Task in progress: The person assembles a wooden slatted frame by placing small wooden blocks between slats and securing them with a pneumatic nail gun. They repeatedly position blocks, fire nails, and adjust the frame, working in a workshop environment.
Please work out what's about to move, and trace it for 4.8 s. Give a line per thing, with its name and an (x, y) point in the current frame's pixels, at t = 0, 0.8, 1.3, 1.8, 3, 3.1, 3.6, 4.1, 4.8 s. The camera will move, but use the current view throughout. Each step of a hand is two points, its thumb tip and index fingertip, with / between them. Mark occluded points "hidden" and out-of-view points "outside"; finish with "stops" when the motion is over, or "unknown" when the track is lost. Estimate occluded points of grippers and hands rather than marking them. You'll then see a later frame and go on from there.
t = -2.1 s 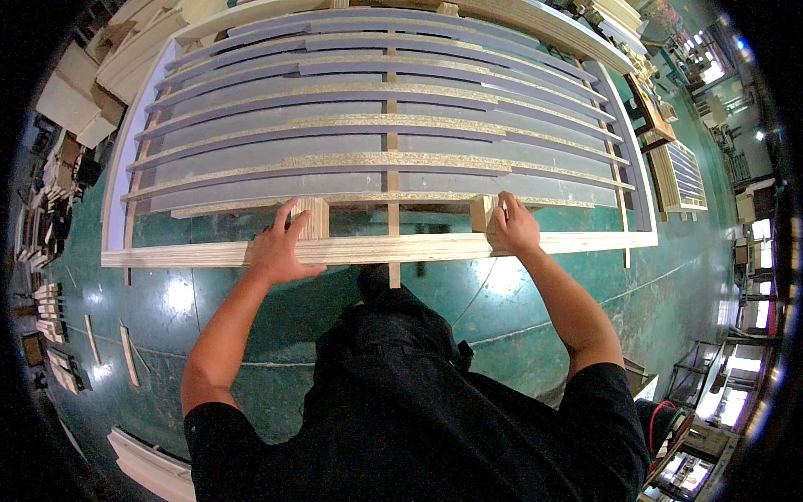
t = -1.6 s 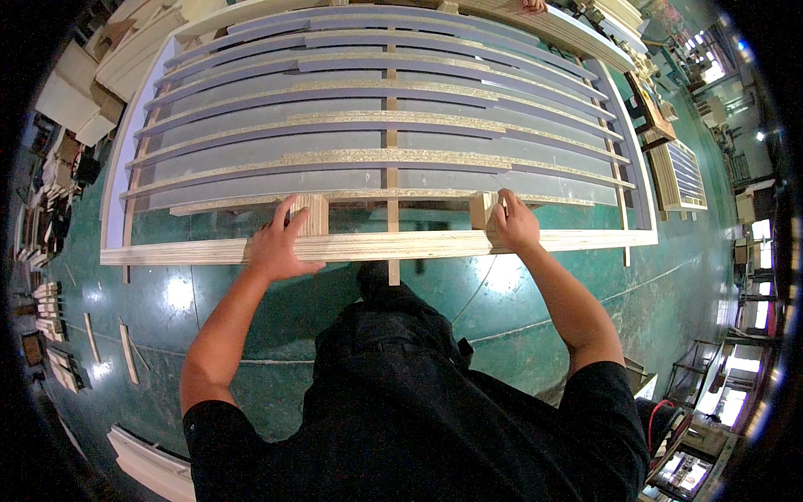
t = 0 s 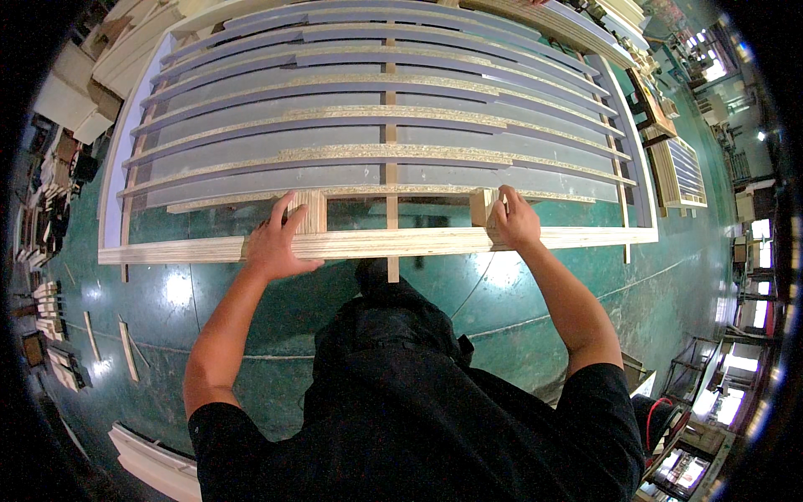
short grey-faced chipboard slat: hidden hidden hidden (427, 49) (396, 175) (395, 181) (396, 188) (384, 191) (385, 189)
left hand: (315, 263)/(302, 208) (314, 263)/(303, 208) (315, 262)/(304, 207) (315, 264)/(303, 211) (363, 189)/(364, 176) (360, 190)/(361, 183) (355, 191)/(357, 192) (348, 196)/(350, 194) (352, 194)/(356, 190)
right hand: (498, 202)/(503, 190) (498, 203)/(503, 189) (498, 204)/(504, 189) (489, 143)/(499, 99) (442, 184)/(440, 172) (440, 190)/(438, 179) (437, 194)/(438, 186) stops

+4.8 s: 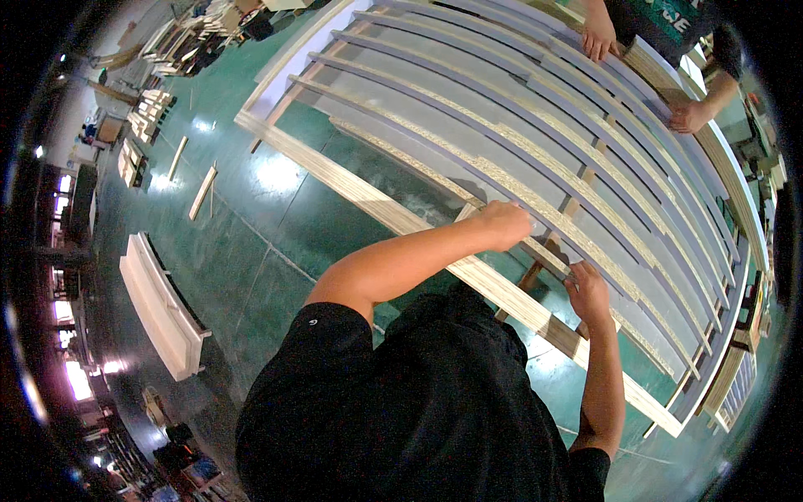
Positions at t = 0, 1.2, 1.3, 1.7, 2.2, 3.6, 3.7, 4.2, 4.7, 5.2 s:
short grey-faced chipboard slat: (537, 251) (507, 235) (510, 241) (514, 242) (522, 256) stops
long purple-faced chipboard slat: hidden hidden hidden hidden (623, 63) (545, 222) (547, 223) stops
left hand: (509, 234)/(514, 233) (478, 226)/(481, 215) (479, 228)/(483, 218) (481, 231)/(489, 221) (502, 233)/(510, 214) (489, 189)/(500, 177) (486, 189)/(496, 178) (474, 186)/(492, 173) stops
right hand: (568, 283)/(572, 273) (537, 265)/(542, 258) (540, 268)/(546, 260) (541, 269)/(550, 259) (562, 253)/(575, 234) (612, 279)/(621, 272) (613, 278)/(619, 271) (601, 283)/(611, 266) (637, 303)/(633, 289) (637, 300)/(633, 288)

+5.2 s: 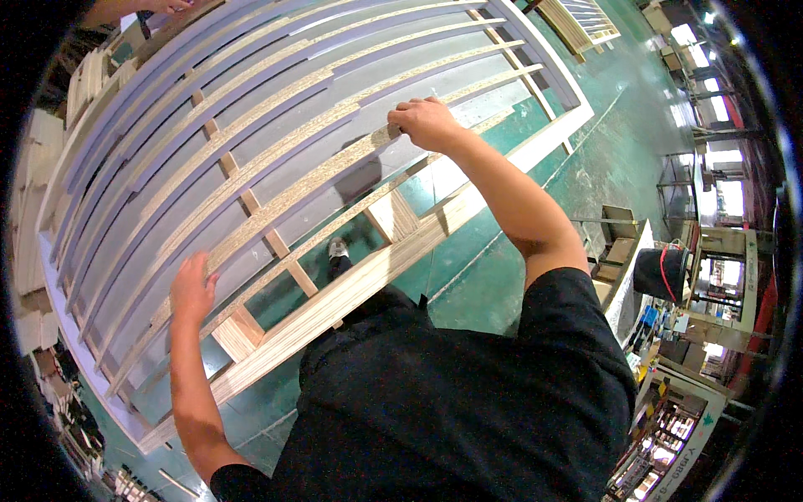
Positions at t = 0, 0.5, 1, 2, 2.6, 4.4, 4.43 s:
long purple-faced chipboard slat: (276, 211) (279, 213) (278, 217) (289, 211) (282, 201) (280, 231) (280, 231)
left hand: (212, 276)/(203, 254) (211, 279)/(203, 256) (212, 278)/(203, 257) (235, 256)/(232, 242) (231, 255)/(232, 239) (197, 268)/(169, 240) (186, 254)/(159, 225)
right hand: (410, 126)/(395, 126) (444, 110)/(435, 106) (441, 106)/(434, 103) (427, 129)/(431, 114) (413, 137)/(414, 117) (359, 119)/(338, 80) (357, 111)/(332, 68)

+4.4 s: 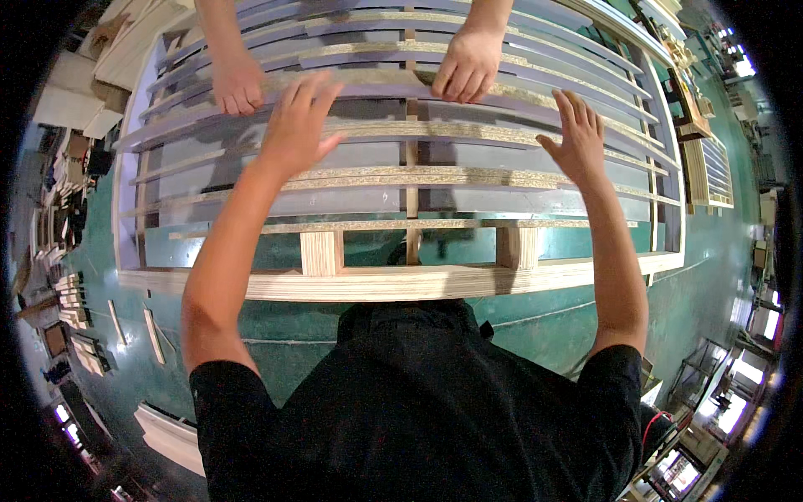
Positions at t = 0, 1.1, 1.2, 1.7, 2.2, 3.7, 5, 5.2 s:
long purple-faced chipboard slat: (386, 84) (426, 126) (425, 123) (429, 124) (416, 124) (429, 123) (423, 125) (423, 128)
left hand: (339, 135)/(339, 93) (337, 135)/(343, 110) (331, 138)/(338, 113) (329, 138)/(338, 113) (342, 136)/(345, 117) (363, 135)/(366, 126) (357, 138)/(359, 124) (345, 146)/(345, 125)
right hand: (544, 137)/(552, 94) (523, 137)/(518, 125) (517, 139)/(511, 124) (517, 141)/(513, 124) (517, 137)/(520, 125) (583, 155)/(589, 151) (551, 150)/(565, 143) (539, 147)/(549, 129)

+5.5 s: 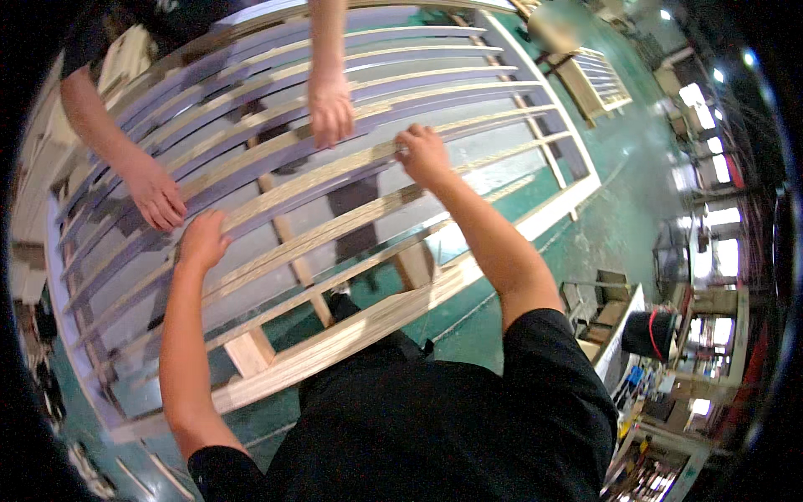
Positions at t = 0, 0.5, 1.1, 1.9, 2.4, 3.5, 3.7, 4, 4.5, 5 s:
long purple-faced chipboard slat: (289, 192) (288, 203) (325, 220) (325, 220) (325, 220) hidden hidden hidden hidden hidden
long purple-faced chipboard slat: (257, 161) (257, 161) (311, 166) (317, 150) (329, 143) hidden hidden hidden hidden hidden
yellow-green and black cordless drill: hidden hidden hidden hidden hidden (587, 417) (587, 417) (587, 417) (573, 416) (581, 374)
left hand: (226, 240)/(221, 218) (248, 225)/(249, 224) (265, 209)/(257, 180) (268, 175)/(276, 166) (267, 174)/(272, 162) (492, 377)/(482, 377) (470, 376)/(474, 371) (397, 348)/(394, 342) (437, 371)/(429, 365) (489, 339)/(484, 327)
right hand: (400, 155)/(399, 143) (441, 142)/(439, 132) (452, 140)/(450, 115) (438, 112)/(444, 102) (444, 124)/(444, 103) (500, 371)/(501, 368) (500, 390)/(500, 388) (541, 412)/(543, 413) (561, 412)/(562, 418) (575, 364)/(570, 365)

